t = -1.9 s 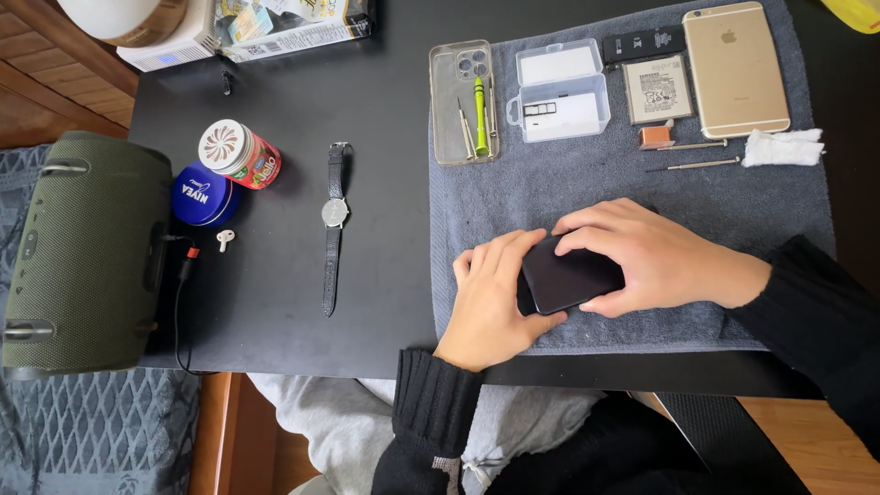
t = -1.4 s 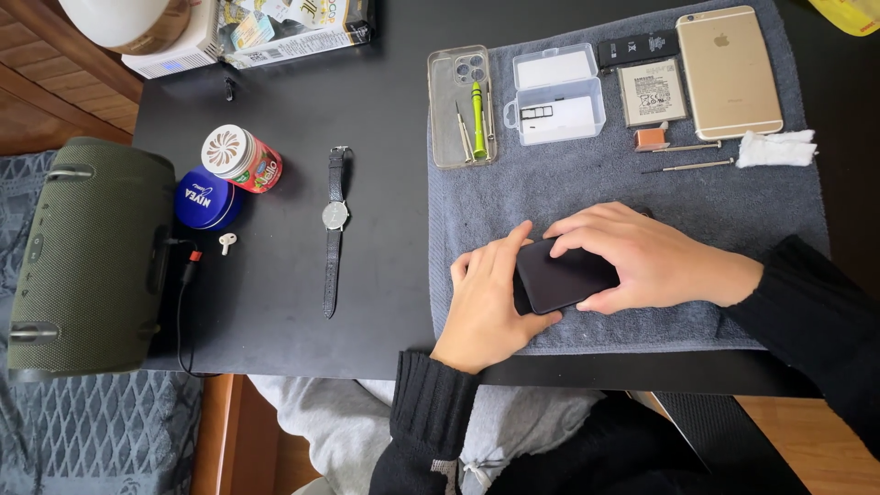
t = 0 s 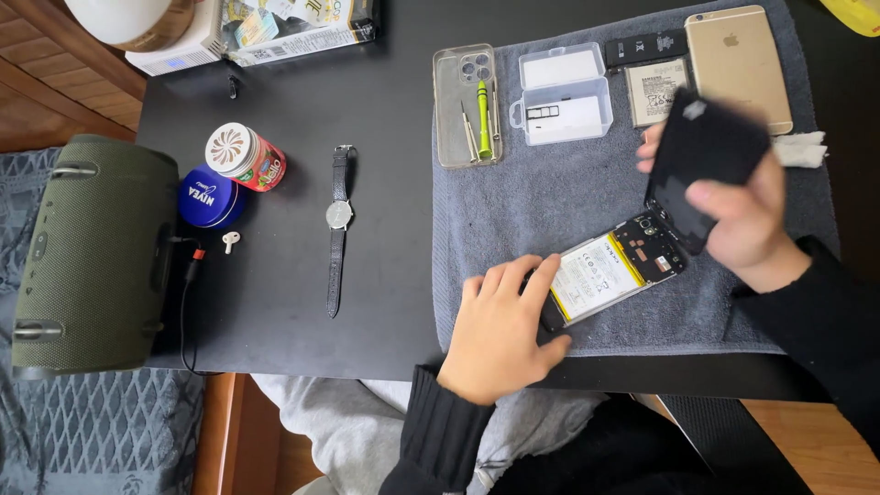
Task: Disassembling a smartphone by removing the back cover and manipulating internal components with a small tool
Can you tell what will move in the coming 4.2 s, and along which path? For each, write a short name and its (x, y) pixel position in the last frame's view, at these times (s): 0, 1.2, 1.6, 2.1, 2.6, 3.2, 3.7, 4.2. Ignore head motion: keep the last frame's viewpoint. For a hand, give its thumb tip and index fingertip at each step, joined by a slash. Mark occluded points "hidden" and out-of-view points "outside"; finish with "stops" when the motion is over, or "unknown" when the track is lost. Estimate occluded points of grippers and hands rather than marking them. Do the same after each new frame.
black phone back cover: (704, 168) (657, 185) (652, 311) (497, 273) (495, 243) (503, 244) stops
black smartphone body: (608, 271) (618, 246) stops
white battery with yellow edges: (594, 276) (618, 253) stops
left hand: (566, 340)/(555, 260) (624, 322)/(571, 269) (552, 311)/(522, 252) (451, 287)/(430, 291) (470, 291)/(468, 284) (612, 321)/(591, 333) (625, 339)/(619, 305) (614, 344)/(616, 299)
right hand: (692, 194)/(685, 103) (662, 159)/(654, 124) (617, 295)/(586, 292) (634, 218)/(605, 194) (670, 167)/(654, 148) (612, 283)/(611, 271) (607, 285)/(626, 289) (614, 288)/(614, 286)

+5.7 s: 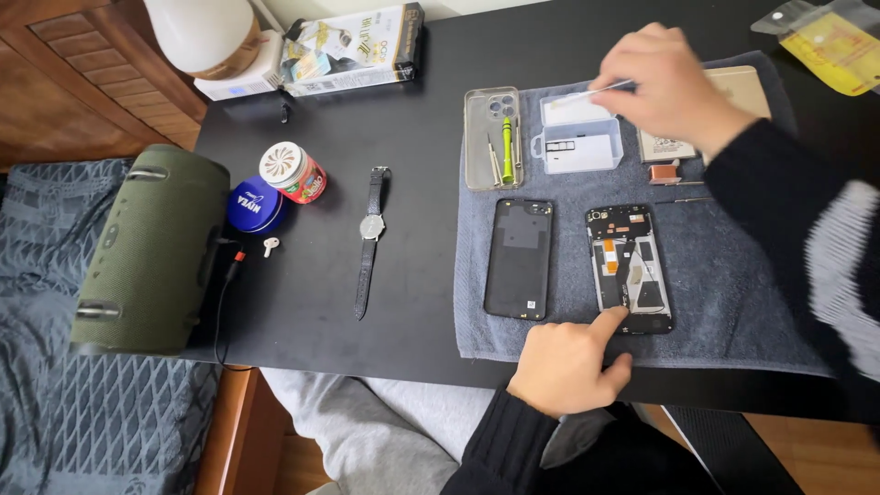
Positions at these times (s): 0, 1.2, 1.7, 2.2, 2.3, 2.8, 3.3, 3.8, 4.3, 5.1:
white battery with yellow edges: (594, 95) (577, 107) stops
thin silver precision screwdriver: (698, 199) (698, 199) (694, 199) (671, 189) (669, 190) (689, 165) (689, 159) (697, 166) (685, 184) (685, 186)
left hand: (625, 357)/(620, 308) (616, 344)/(610, 320) (623, 344)/(614, 323) (620, 339)/(611, 326) (619, 339)/(611, 326) (620, 339)/(612, 328) (620, 339)/(611, 326) (619, 339)/(612, 328) (618, 340)/(612, 327) (629, 348)/(613, 327)
right hand: (592, 96)/(599, 92) (706, 205)/(702, 200) (694, 209)/(693, 208) (674, 200)/(665, 197) (675, 198)/(662, 197) (660, 191)/(679, 170) (664, 182)/(663, 159) (679, 187)/(674, 160) (701, 175)/(687, 171) (696, 182)/(695, 161)

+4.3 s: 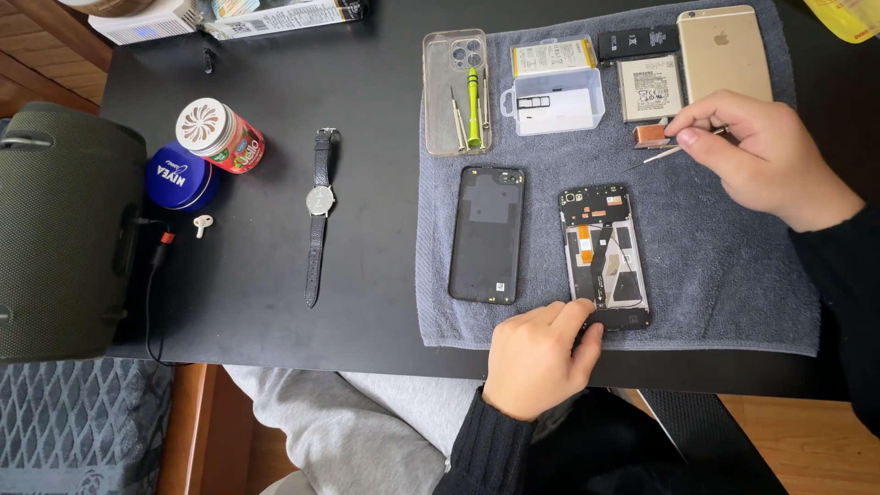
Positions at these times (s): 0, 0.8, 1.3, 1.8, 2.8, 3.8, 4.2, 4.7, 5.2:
thin silver precision screwdriver: (674, 150) (675, 152) (670, 153) (655, 165) (638, 161) stops
left hand: (594, 325)/(588, 311) (605, 334)/(589, 311) (600, 335)/(586, 315) (603, 342)/(584, 324) stops
right hand: (689, 137)/(673, 133) (683, 145)/(683, 120) (675, 149)/(684, 119) (657, 169)/(669, 132) (641, 163)/(653, 142) (636, 160)/(654, 144) (636, 154)/(652, 133) (639, 157)/(659, 133) (638, 157)/(653, 138)

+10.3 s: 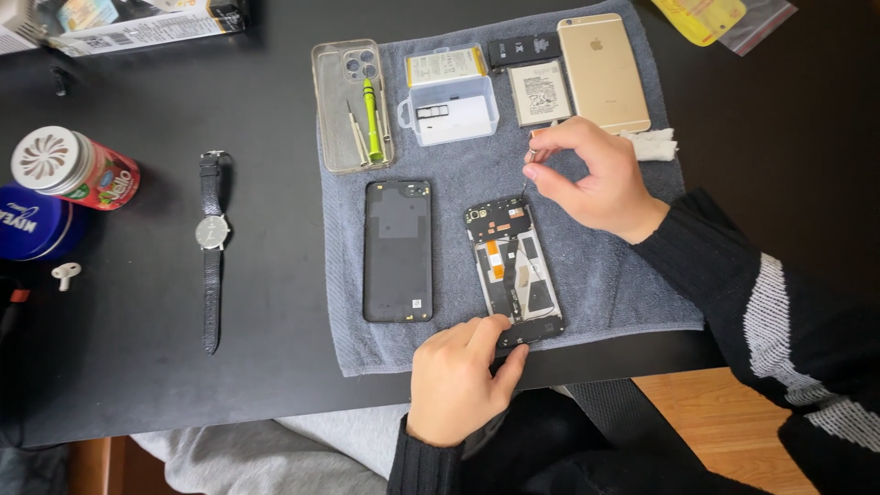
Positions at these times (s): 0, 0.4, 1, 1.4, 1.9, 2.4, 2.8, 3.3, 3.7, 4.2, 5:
left hand: (519, 345)/(504, 327) (519, 345)/(504, 327) (520, 345)/(504, 328) (520, 344)/(504, 326) (520, 345)/(504, 327) (519, 346)/(503, 327) (520, 345)/(504, 327) (519, 345)/(503, 327) (519, 346)/(503, 327) (476, 319)/(459, 299) (359, 195)/(361, 192)

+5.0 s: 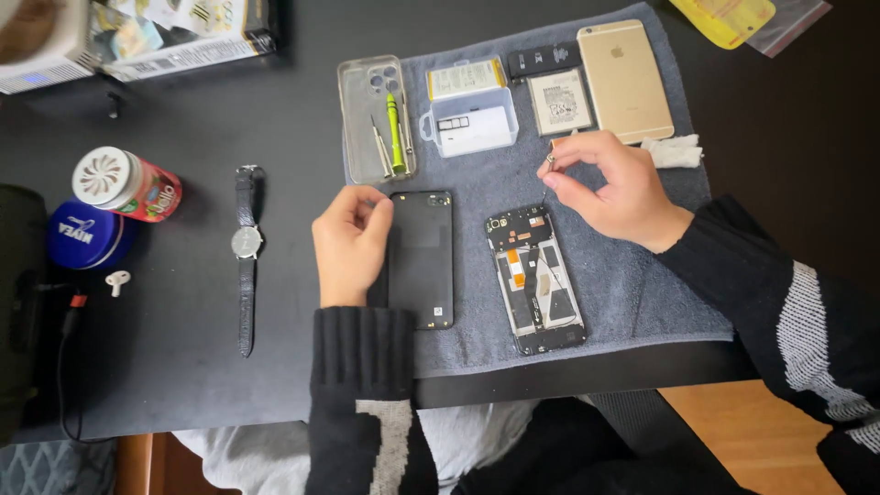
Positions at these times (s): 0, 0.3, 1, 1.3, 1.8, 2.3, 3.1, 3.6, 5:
black phone back cover: (418, 260) (418, 260) (427, 263) (438, 266) (445, 239) stops
left hand: (382, 206)/(384, 203) (385, 209)/(385, 208) (396, 231)/(399, 215) (402, 234)/(408, 211) (428, 212)/(427, 193) (504, 253)/(493, 219) (504, 250)/(488, 215) stops
right hand: (548, 176)/(553, 154) (545, 175)/(548, 157) (547, 173)/(551, 156) (547, 174)/(548, 156) (547, 177)/(545, 158) (545, 177)/(544, 157) (546, 173)/(545, 149) (549, 167)/(550, 153) (560, 158)/(561, 135)

